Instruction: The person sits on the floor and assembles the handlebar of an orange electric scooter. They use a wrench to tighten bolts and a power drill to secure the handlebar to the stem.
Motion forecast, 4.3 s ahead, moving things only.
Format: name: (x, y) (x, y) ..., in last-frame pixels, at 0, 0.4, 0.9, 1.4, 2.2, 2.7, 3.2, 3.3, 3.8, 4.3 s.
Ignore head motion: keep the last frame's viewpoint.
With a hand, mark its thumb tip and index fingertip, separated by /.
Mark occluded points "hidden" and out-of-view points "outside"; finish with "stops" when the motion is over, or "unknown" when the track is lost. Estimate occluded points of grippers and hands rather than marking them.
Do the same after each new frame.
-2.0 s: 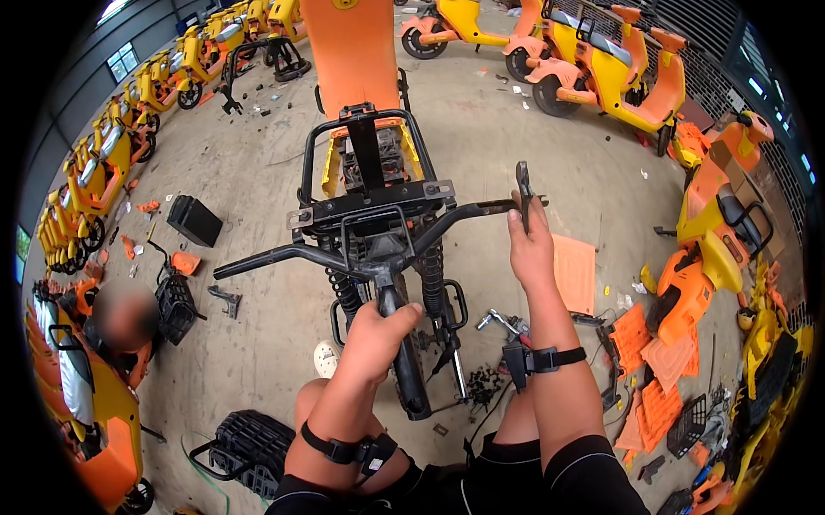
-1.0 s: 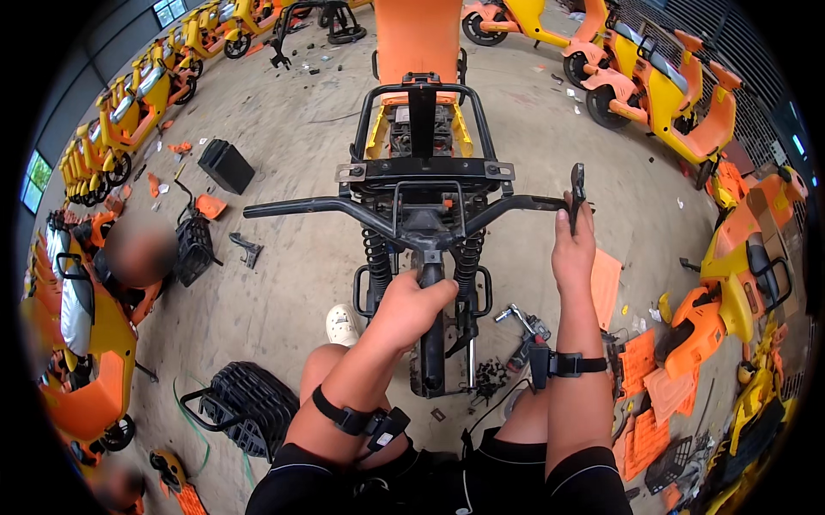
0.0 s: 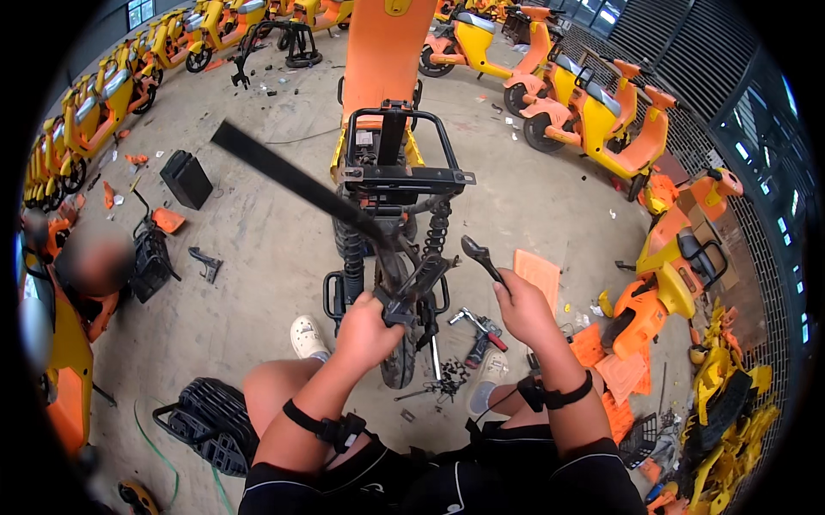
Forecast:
black metal handlebar with stem: (397, 273) (431, 294) (447, 323) (455, 333) (460, 334) (420, 263) (418, 259) (424, 257) (401, 258) (388, 264)
dark adjustable wrench: (487, 264) (505, 254) (570, 264) (579, 291) (542, 306) (581, 270) (553, 264) (525, 256) (385, 254) (356, 261)
left hand: (400, 322)/(399, 303) (409, 329)/(402, 316) (421, 338)/(420, 329) (424, 345)/(423, 336) (431, 341)/(431, 333) (435, 298)/(428, 296) (432, 292)/(424, 287) (436, 293)/(432, 275) (422, 276)/(431, 270) (421, 280)/(419, 272)
right hand: (498, 286)/(500, 277) (502, 287)/(508, 280) (539, 280)/(536, 275) (550, 299)/(546, 298) (524, 322)/(520, 324) (567, 276)/(559, 278) (549, 276)/(540, 262) (526, 277)/(508, 261) (411, 304)/(410, 275) (369, 325)/(373, 297)

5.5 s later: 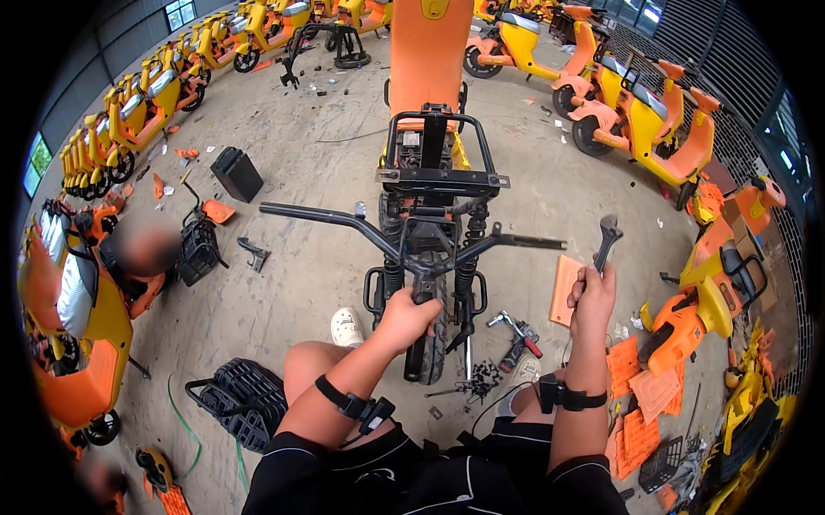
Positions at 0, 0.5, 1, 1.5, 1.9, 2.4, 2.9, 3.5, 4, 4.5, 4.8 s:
black metal handlebar with stem: (424, 268) (434, 236) (440, 230) (440, 229) (442, 227) (442, 238) (442, 224) stops
dark adjustable wrench: (601, 255) (582, 265) (578, 270) (567, 265) (569, 267) (570, 267) (569, 268) (566, 270) stops
left hand: (439, 303)/(434, 305) (452, 269)/(446, 275) (458, 261)/(452, 265) (461, 261)/(454, 265) (464, 259)/(456, 264) (463, 269)/(457, 274) (466, 249)/(457, 254) stops
right hand: (591, 267)/(589, 262) (576, 276)/(574, 272) (572, 279)/(571, 272) (561, 277)/(560, 270) (563, 277)/(562, 271) (564, 278)/(563, 271) (562, 279)/(562, 272) (559, 281)/(559, 274) stops

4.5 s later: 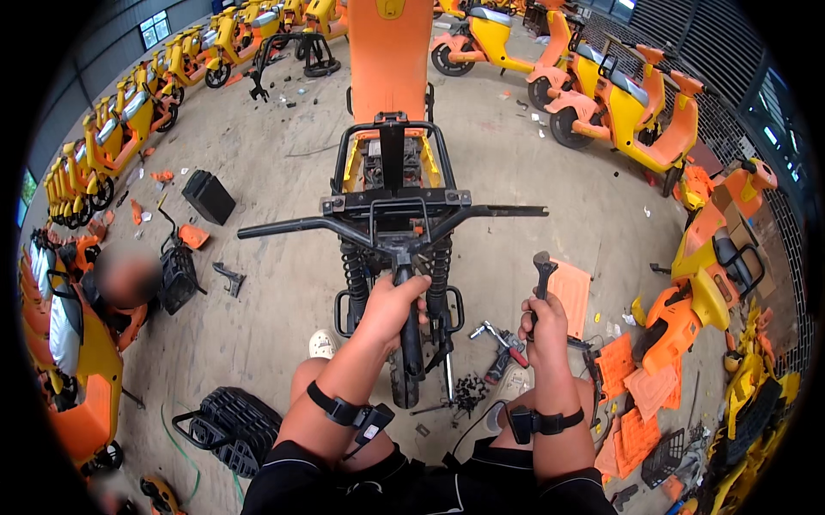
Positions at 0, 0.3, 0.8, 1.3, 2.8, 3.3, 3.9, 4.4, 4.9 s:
black metal handlebar with stem: (402, 254) (399, 250) (404, 263) (396, 274) (405, 257) stops
dark adjustable wrench: (541, 286) (538, 286) (539, 288) (533, 290) (528, 294) (526, 294) (519, 296) stops
left hand: (428, 277)/(422, 284) (426, 277)/(419, 283) (431, 295)/(422, 299) (421, 304)/(418, 308) (428, 288)/(423, 294) (425, 286)/(422, 292) stops
right hand: (534, 300)/(533, 292) (531, 300)/(530, 294) (531, 302)/(531, 295) (524, 303)/(524, 298) (521, 308)/(521, 301) (520, 308)/(519, 300) (514, 311)/(513, 303) stops

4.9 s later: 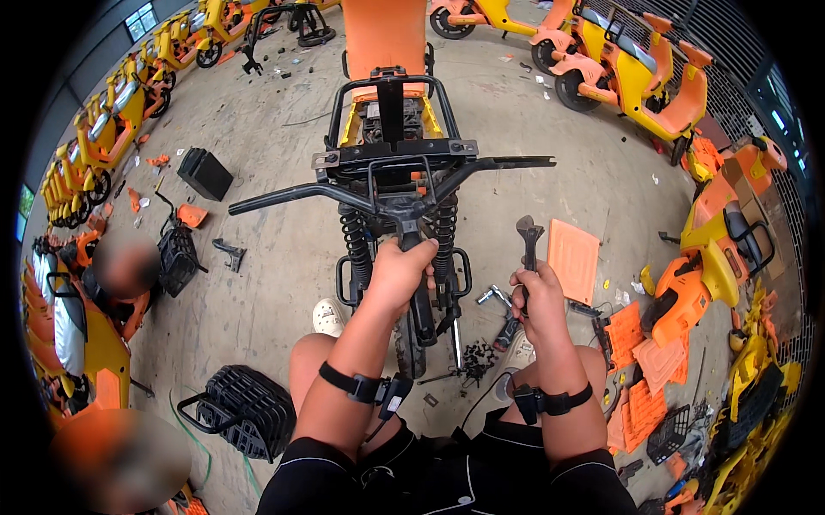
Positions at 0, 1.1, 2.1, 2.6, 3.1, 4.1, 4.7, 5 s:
black metal handlebar with stem: (406, 216) (410, 221) (399, 248) (408, 272) (393, 282) (541, 319) (541, 374) (479, 367)
dark adjustable wrench: (530, 255) (529, 260) (537, 258) (544, 238) (588, 254) (718, 277) (572, 342) (449, 313)
left hand: (435, 243)/(431, 252) (438, 248)/(433, 256) (425, 277)/(421, 284) (428, 304)/(416, 307) (414, 316)/(404, 310) (507, 350)/(500, 328) (487, 392)/(503, 276) (444, 343)/(443, 296)
right hand: (522, 271)/(521, 266) (524, 274)/(521, 267) (529, 274)/(526, 265) (539, 272)/(539, 249) (571, 265)/(568, 267) (703, 262)/(688, 255) (537, 405)/(511, 369) (453, 371)/(439, 369)

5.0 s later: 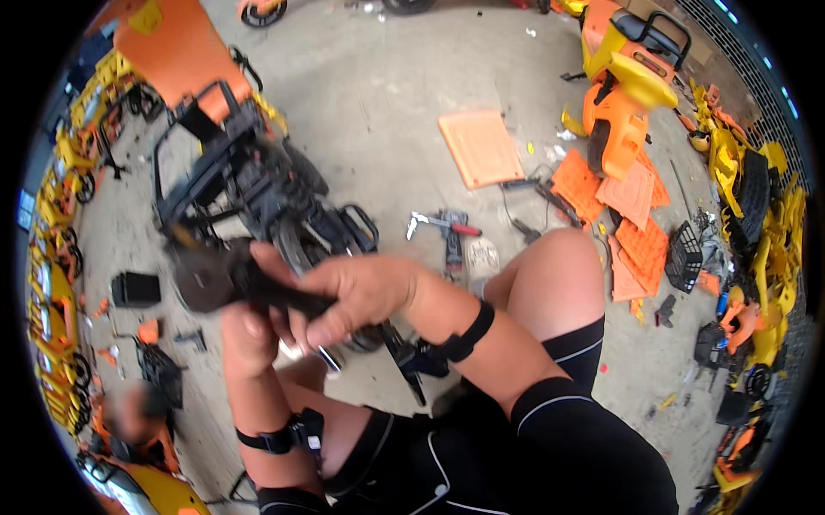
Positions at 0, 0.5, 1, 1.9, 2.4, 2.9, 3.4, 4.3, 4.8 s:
black metal handlebar with stem: (348, 322) (341, 283) (357, 254) (362, 229) (327, 280) (224, 447) (216, 474) (216, 455) (238, 471)
dark adjustable wrench: (264, 288) (383, 178) (440, 254) (434, 244) stops
chrome socket ratchet with red handle: (446, 224) (446, 224) (446, 224) (439, 223) (455, 135) (486, 316) (404, 346) (375, 383) (462, 359)
left hand: (255, 327)/(280, 270) (241, 272)/(281, 287) (243, 298)/(286, 324) (231, 257)/(262, 293) (237, 280)/(279, 314) unknown
right hand: (315, 343)/(311, 346) (393, 215)/(382, 213) (444, 261)/(448, 257) (450, 237)/(458, 237) (475, 187)/(484, 175) (464, 297)/(463, 291) (426, 346)/(412, 306) (399, 353)/(407, 338) (423, 351)/(437, 329)

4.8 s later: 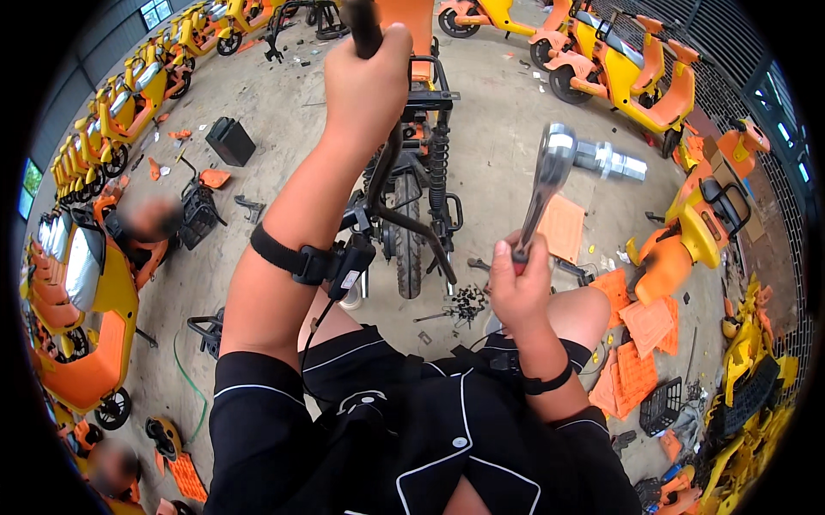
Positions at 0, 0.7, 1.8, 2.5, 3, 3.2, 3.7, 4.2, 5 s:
black metal handlebar with stem: (375, 206) (405, 191) (407, 197) (388, 200) (363, 206) (382, 197) (412, 218) (415, 229) (401, 207)
chrome socket ratchet with red handle: (538, 206) (528, 207) (484, 241) (463, 249) (538, 193) (464, 241) (545, 174) (515, 241) (559, 215)
left hand: (401, 32)/(395, 70) (420, 25)/(411, 64) (432, 21)/(423, 70) (396, 23)/(389, 67) (373, 29)/(367, 68) (400, 25)/(392, 62) (413, 49)/(397, 96) (400, 100)/(392, 153) (84, 227)/(106, 254)
right hand: (490, 250)/(500, 248) (501, 252)/(503, 250) (478, 273)/(487, 275) (468, 280)/(479, 284) (501, 245)/(508, 253) (464, 276)/(476, 278) (512, 239)/(517, 244) (503, 274)/(504, 280) (529, 258)/(536, 265)

